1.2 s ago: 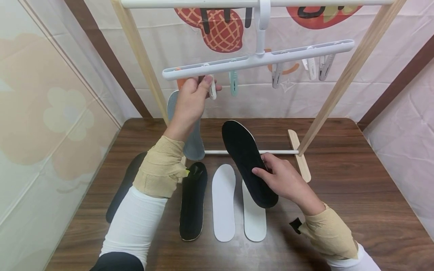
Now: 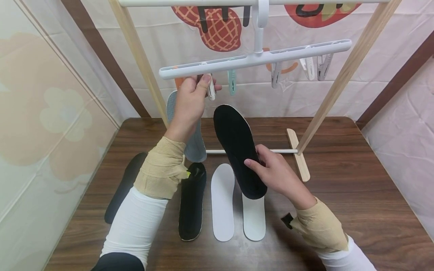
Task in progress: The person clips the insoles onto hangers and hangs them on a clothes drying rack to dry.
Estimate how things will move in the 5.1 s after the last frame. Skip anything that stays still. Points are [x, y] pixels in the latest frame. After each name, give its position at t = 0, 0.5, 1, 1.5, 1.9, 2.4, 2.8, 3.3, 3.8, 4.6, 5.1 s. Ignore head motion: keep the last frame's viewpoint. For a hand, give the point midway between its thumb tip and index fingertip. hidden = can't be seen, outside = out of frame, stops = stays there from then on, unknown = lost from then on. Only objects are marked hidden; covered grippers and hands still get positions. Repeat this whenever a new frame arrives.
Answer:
black insole: [239, 151] [235, 148] [232, 143] [229, 141] [229, 140] [227, 142] [223, 139] [220, 131] [221, 126] stops
left hand: [203, 75] [202, 76] [203, 76] [204, 77] [204, 76] [204, 77] [202, 75] [203, 76] [198, 75] [202, 88] [201, 95]
right hand: [239, 160] [234, 156] [231, 153] [227, 151] [225, 151] [223, 150] [221, 150] [225, 152] [237, 157] [242, 163] [245, 166]

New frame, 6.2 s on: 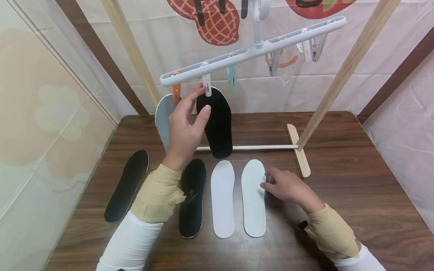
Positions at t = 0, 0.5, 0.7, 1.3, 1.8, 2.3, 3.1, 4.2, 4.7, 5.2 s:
white textured insole: [254, 198] [254, 198] [254, 198] [254, 198] [254, 198] [254, 198] [256, 188] [256, 176] [256, 170] [258, 166]
left hand: [198, 97] [200, 97] [203, 96] [213, 89] [222, 81] [226, 74] [235, 73] [232, 73] [231, 70] [230, 68]
right hand: [255, 179] [256, 192] [256, 196] [254, 201] [254, 201] [253, 201] [256, 185] [253, 170] [254, 170] [257, 167]

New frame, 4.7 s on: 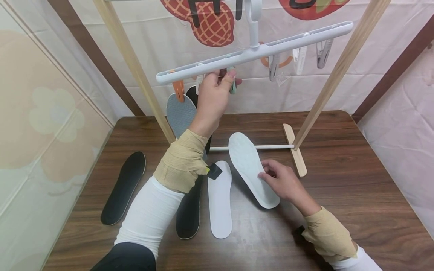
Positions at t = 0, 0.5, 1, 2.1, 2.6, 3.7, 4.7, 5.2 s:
white textured insole: [252, 170] [254, 166] [254, 165] [252, 159] [252, 155] [249, 149] [249, 144] [248, 140]
right hand: [250, 170] [253, 167] [252, 167] [250, 162] [251, 158] [249, 153] [249, 148] [249, 145]

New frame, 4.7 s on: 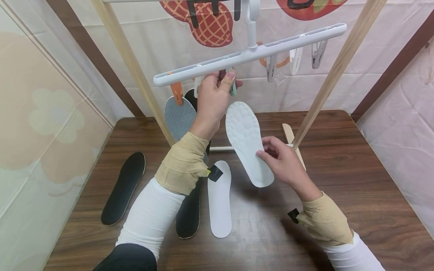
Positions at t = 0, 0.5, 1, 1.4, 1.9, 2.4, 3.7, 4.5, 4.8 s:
white textured insole: [248, 144] [248, 140] [247, 138] [246, 137] [245, 134] [244, 131] [241, 131] stops
left hand: [226, 72] [225, 72] [225, 72] [225, 72] [225, 72] [225, 72] [223, 72] [224, 75] [225, 84]
right hand: [248, 148] [248, 145] [247, 143] [247, 142] [246, 139] [244, 137] [241, 137] stops

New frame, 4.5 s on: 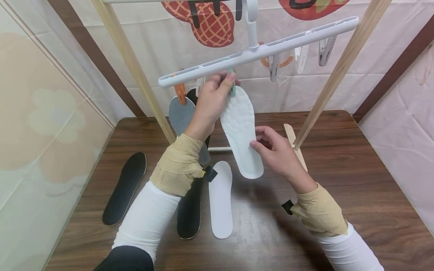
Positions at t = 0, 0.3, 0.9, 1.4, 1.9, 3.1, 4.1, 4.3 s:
white textured insole: [241, 132] [241, 132] [241, 131] [238, 129] [236, 130] [228, 129] [221, 126] [220, 125]
left hand: [226, 75] [227, 85] [225, 103] [223, 123] [223, 134] [213, 132] [206, 129] [205, 129]
right hand: [242, 137] [241, 137] [241, 139] [241, 142] [241, 142] [299, 80] [307, 46] [306, 44]

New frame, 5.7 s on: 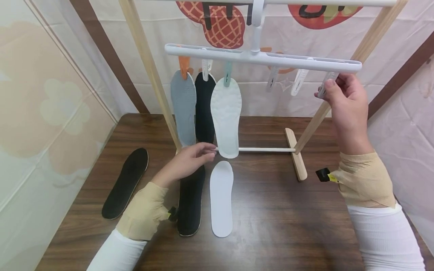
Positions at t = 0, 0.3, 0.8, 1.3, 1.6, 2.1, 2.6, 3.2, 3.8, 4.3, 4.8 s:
black insole: [125, 183] [125, 183] [125, 183] [125, 183] [125, 183] [125, 183] [130, 183] [129, 180] [135, 181] [149, 179] [178, 178]
left hand: [206, 152] [200, 158] [185, 158] [157, 158] [140, 164] [124, 172] [116, 178] [117, 177] [124, 177] [140, 178] [165, 177]
right hand: [318, 76] [320, 82] [318, 89] [314, 94] [315, 96] [323, 92] [319, 93] stops

